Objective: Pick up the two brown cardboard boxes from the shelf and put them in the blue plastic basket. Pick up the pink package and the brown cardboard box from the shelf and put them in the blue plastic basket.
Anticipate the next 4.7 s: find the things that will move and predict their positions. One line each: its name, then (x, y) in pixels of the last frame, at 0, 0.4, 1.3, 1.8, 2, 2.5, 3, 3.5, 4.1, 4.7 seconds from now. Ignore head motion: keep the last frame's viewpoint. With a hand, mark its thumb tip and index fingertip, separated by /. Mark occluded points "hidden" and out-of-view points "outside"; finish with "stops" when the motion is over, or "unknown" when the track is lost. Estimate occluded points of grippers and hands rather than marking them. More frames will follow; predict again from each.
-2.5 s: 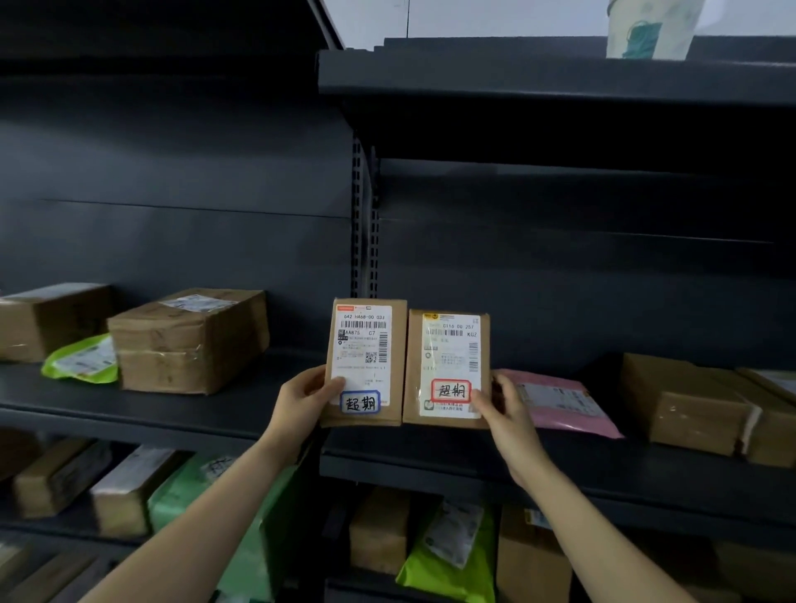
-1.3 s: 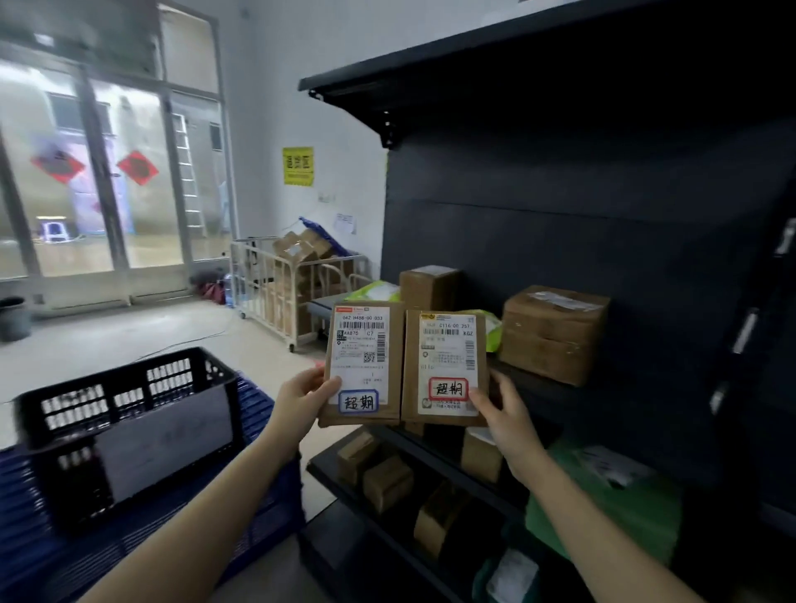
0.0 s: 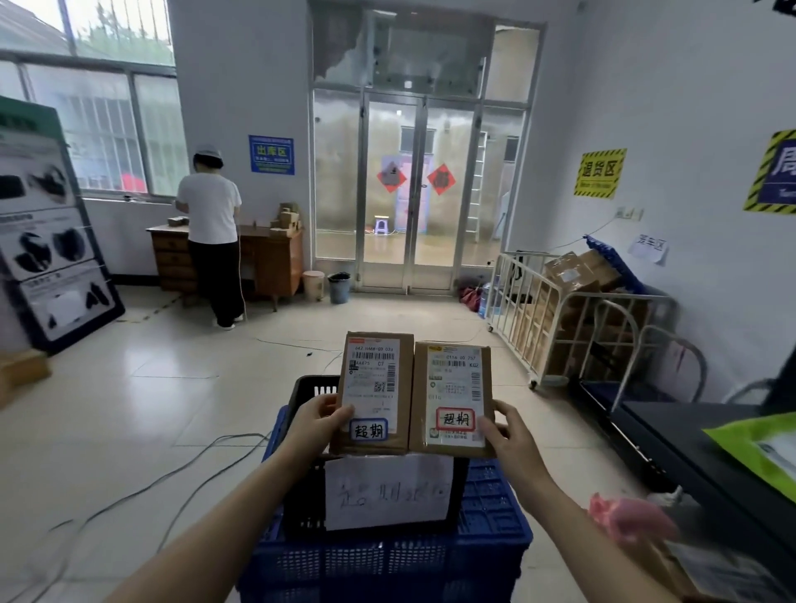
flat brown box with blue-bordered sticker: (374, 392) (351, 366) (374, 407) (386, 429) (387, 430) (383, 437) (383, 442) (381, 433) stops
flat brown box with red-bordered sticker: (451, 398) (409, 364) (413, 399) (421, 426) (421, 428) (416, 432) (415, 442) (415, 433) stops
left hand: (353, 406)/(349, 399) (333, 377)/(330, 373) (360, 415)/(357, 414) (375, 428)/(368, 435) (377, 429)/(370, 436) (373, 437)/(366, 442) (371, 443)/(368, 437) (380, 439)/(377, 426) (385, 439)/(384, 428) (412, 420)/(420, 405)
right hand: (477, 416)/(479, 402) (429, 374)/(431, 365) (424, 401)/(431, 403) (432, 428)/(438, 426) (433, 430)/(439, 426) (428, 436)/(432, 431) (427, 446)/(430, 441) (420, 441)/(418, 436) (421, 444)/(420, 436) (436, 428)/(448, 413)

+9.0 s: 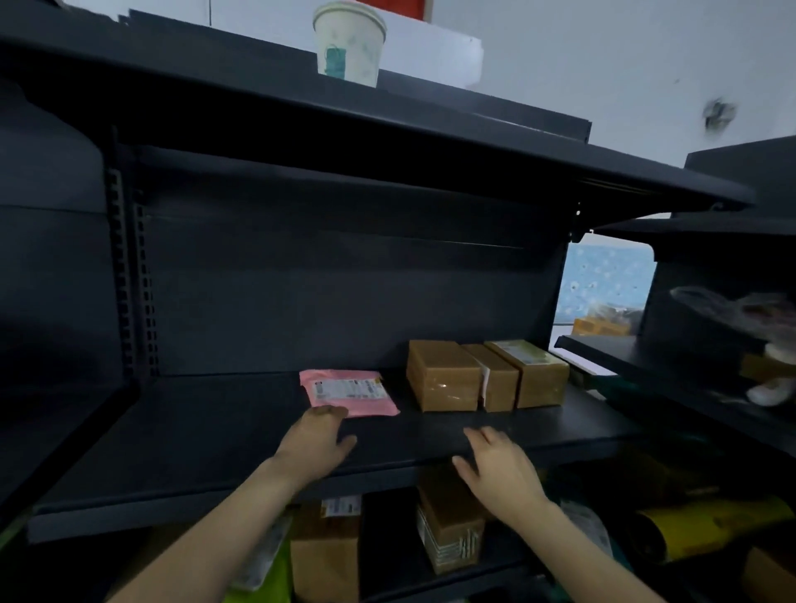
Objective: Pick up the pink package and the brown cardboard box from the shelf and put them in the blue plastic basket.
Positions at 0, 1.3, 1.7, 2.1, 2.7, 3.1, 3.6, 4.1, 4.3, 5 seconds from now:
pink mailer with white label: (350, 392) (343, 374) (293, 388) (276, 404) (259, 406) stops
tall brown box with white label: (443, 374) (410, 361) (372, 368) (355, 383) (371, 372) (369, 381) (378, 382) (375, 378) (347, 359) (330, 369)
narrow brown box with red-bordered sticker: (493, 377) (493, 377) (493, 377) (493, 377) (493, 377) (493, 377) (481, 367) (427, 357) (407, 355) (394, 361)
left hand: (354, 434)/(348, 407) (313, 393)/(318, 390) (248, 395)/(257, 393) (240, 389)/(220, 379) (353, 381)/(344, 377) (359, 344)/(357, 366) (378, 353)/(367, 364) (370, 360)/(374, 352) (350, 362)/(337, 343) (326, 361)/(317, 353)
right hand: (451, 451)/(459, 419) (419, 356)/(439, 343) (379, 363)/(398, 346) (355, 367)/(376, 345) (401, 367)/(396, 348) (405, 365)/(394, 348) (474, 372)/(478, 355) (435, 364)/(438, 351) (411, 375)/(413, 353) (400, 377)/(404, 358)

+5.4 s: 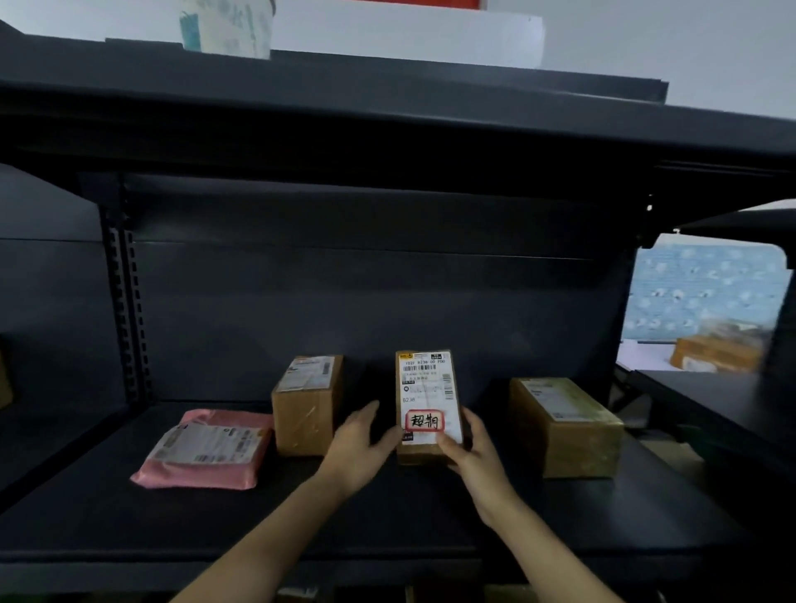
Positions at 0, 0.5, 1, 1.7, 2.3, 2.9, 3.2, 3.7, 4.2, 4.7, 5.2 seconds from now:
narrow brown box with red-bordered sticker: (427, 405) (457, 412) (444, 413) (370, 415) (375, 444) (384, 563) outside outside outside outside outside
brown box with yellowish tape: (566, 425) (566, 425) (540, 419) (435, 417) stops
left hand: (400, 426)/(376, 393) (455, 437)/(438, 418) (440, 438)/(427, 419) (363, 437)/(345, 422) (367, 474)/(345, 454) outside/(335, 559) outside outside outside outside outside
right hand: (432, 434)/(448, 404) (533, 422)/(538, 403) (520, 431)/(557, 409) (403, 428)/(444, 401) (467, 493)/(481, 444) outside outside outside outside outside outside

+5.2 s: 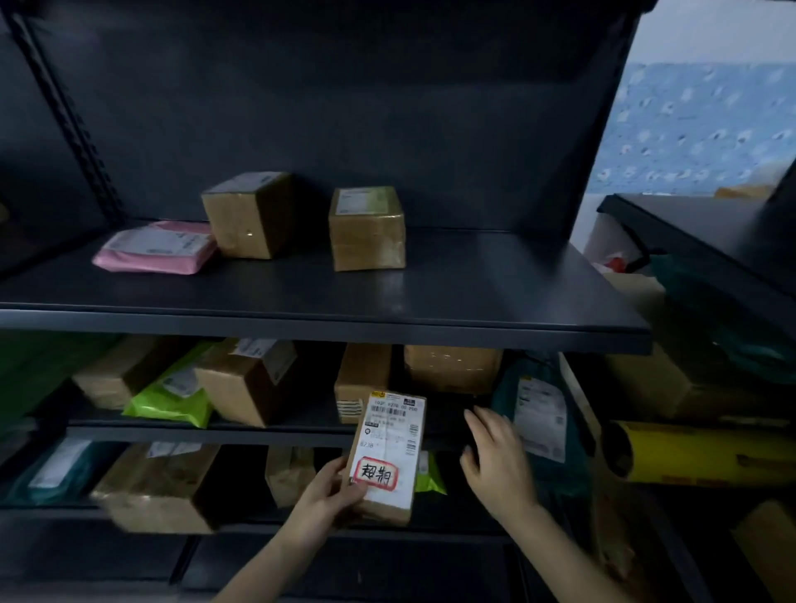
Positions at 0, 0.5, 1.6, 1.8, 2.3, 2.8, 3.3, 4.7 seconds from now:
narrow brown box with red-bordered sticker: (387, 456) (268, 420) (310, 432) (308, 429) (299, 426) (281, 422) (297, 418) (16, 550)
brown box with striped tape and blue sticker: (362, 379) (362, 379) (380, 414) (381, 416) (371, 406) (358, 395) (368, 410) (121, 484)
left hand: (379, 490)/(365, 463) (254, 447)/(246, 430) (295, 454)/(294, 436) (299, 455)/(291, 439) (287, 450)/(279, 438) (268, 444)/(263, 431) (286, 443)/(278, 425) outside
right hand: (468, 460)/(468, 420) (326, 400)/(350, 364) (406, 447)/(412, 430) (405, 436)/(410, 427) (391, 419)/(410, 412) (337, 419)/(377, 388) (384, 436)/(389, 432) (160, 547)/(168, 498)

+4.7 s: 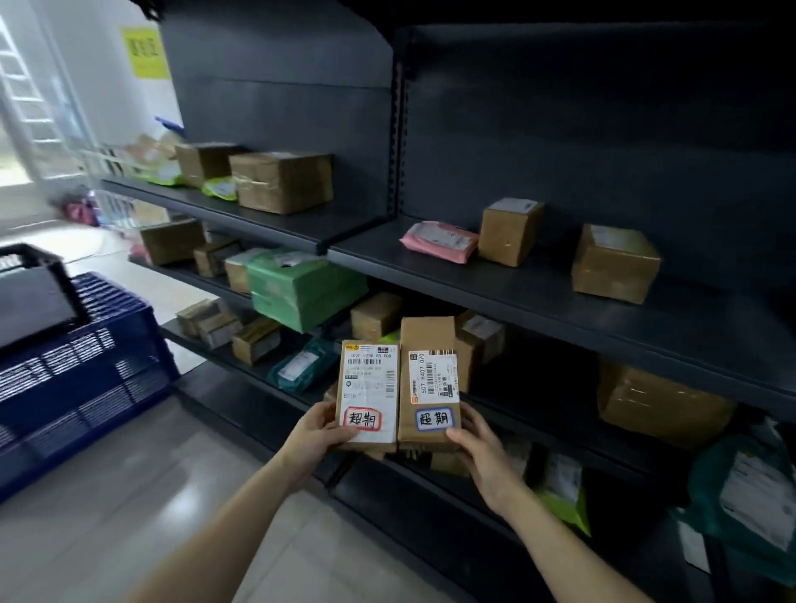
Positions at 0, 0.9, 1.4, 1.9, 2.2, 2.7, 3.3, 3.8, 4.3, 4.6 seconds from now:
narrow brown box with red-bordered sticker: (368, 395) outside outside outside outside outside outside outside outside outside
brown box with striped tape and blue sticker: (429, 383) outside outside outside outside outside outside outside outside outside
left hand: (359, 431)/(349, 406) outside outside outside outside outside outside outside outside outside
right hand: (441, 432)/(449, 405) (37, 423)/(69, 377) (18, 354)/(36, 326) outside outside outside outside outside outside outside

